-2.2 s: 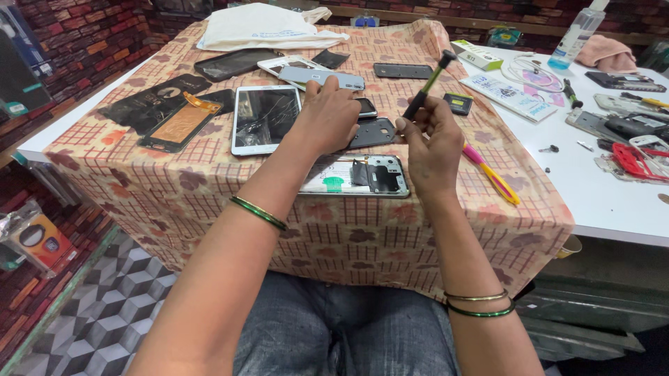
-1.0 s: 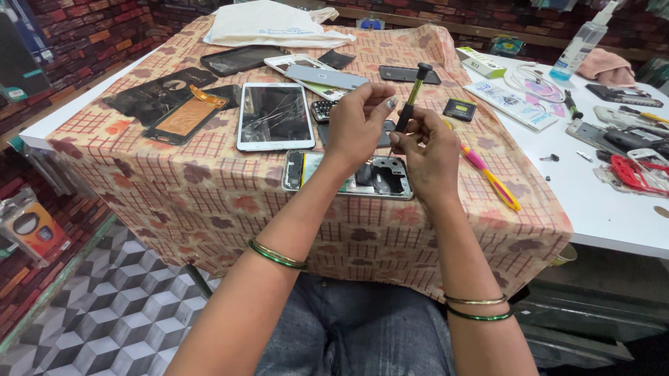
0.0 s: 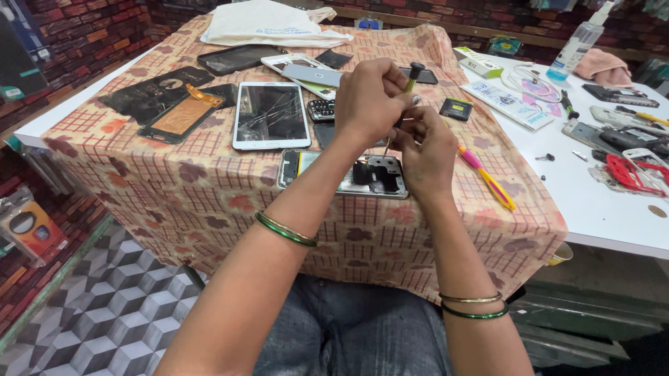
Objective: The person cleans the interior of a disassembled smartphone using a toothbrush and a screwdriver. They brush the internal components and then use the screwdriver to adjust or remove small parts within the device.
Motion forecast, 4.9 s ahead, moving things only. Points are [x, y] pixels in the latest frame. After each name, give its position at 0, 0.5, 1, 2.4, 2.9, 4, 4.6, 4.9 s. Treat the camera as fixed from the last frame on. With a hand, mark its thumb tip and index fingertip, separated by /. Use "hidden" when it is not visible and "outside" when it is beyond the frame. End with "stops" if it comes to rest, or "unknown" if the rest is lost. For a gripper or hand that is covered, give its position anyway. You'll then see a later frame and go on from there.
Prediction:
left hand: [407, 98]/[400, 89] [408, 96]/[404, 81] [411, 91]/[418, 74] [418, 102]/[409, 97] [413, 110]/[412, 94] [422, 112]/[418, 93] [414, 100]/[422, 90] [412, 104]/[411, 89]
right hand: [396, 130]/[403, 116] [388, 130]/[387, 122] [391, 129]/[383, 121] [391, 128]/[389, 116] [391, 130]/[391, 126] [395, 133]/[394, 128] [386, 129]/[389, 126] [391, 127]/[400, 122]

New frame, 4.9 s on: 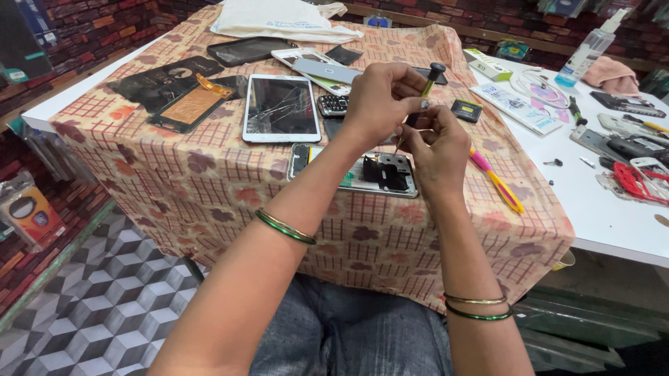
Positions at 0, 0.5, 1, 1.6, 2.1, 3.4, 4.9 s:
black and green screwdriver: [418, 106] [415, 103] [420, 105] [417, 103] [466, 101] stops
left hand: [426, 102]/[425, 87] [418, 94]/[425, 82] [428, 107]/[423, 91] [420, 99]/[420, 84] [383, 136]/[390, 141] [389, 156]/[387, 141] [355, 111]/[355, 114]
right hand: [403, 125]/[413, 120] [406, 127]/[400, 115] [402, 129]/[420, 118] [399, 125]/[404, 120] [443, 109]/[450, 106] [439, 110]/[446, 106] [440, 111]/[451, 109]

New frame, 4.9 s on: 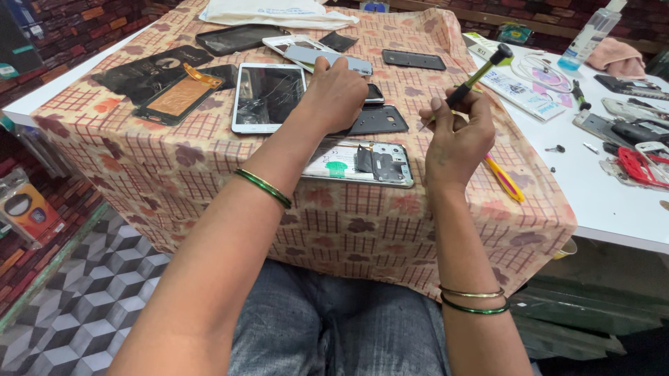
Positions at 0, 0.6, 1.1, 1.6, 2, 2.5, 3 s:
black and green screwdriver: [465, 89] [463, 95] [444, 101] [438, 104] [426, 100] [431, 102] [426, 96]
left hand: [350, 101]/[350, 104] [391, 94]/[385, 96] [405, 106]/[412, 97] [426, 94]/[426, 90] [434, 91]/[445, 81] [441, 97]/[439, 82] [442, 83]/[439, 69]
right hand: [437, 98]/[448, 96] [438, 109]/[448, 98] [420, 119]/[432, 109] [417, 122]/[428, 109] [410, 122]/[407, 130] [411, 126]/[420, 127] [415, 125]/[405, 120]

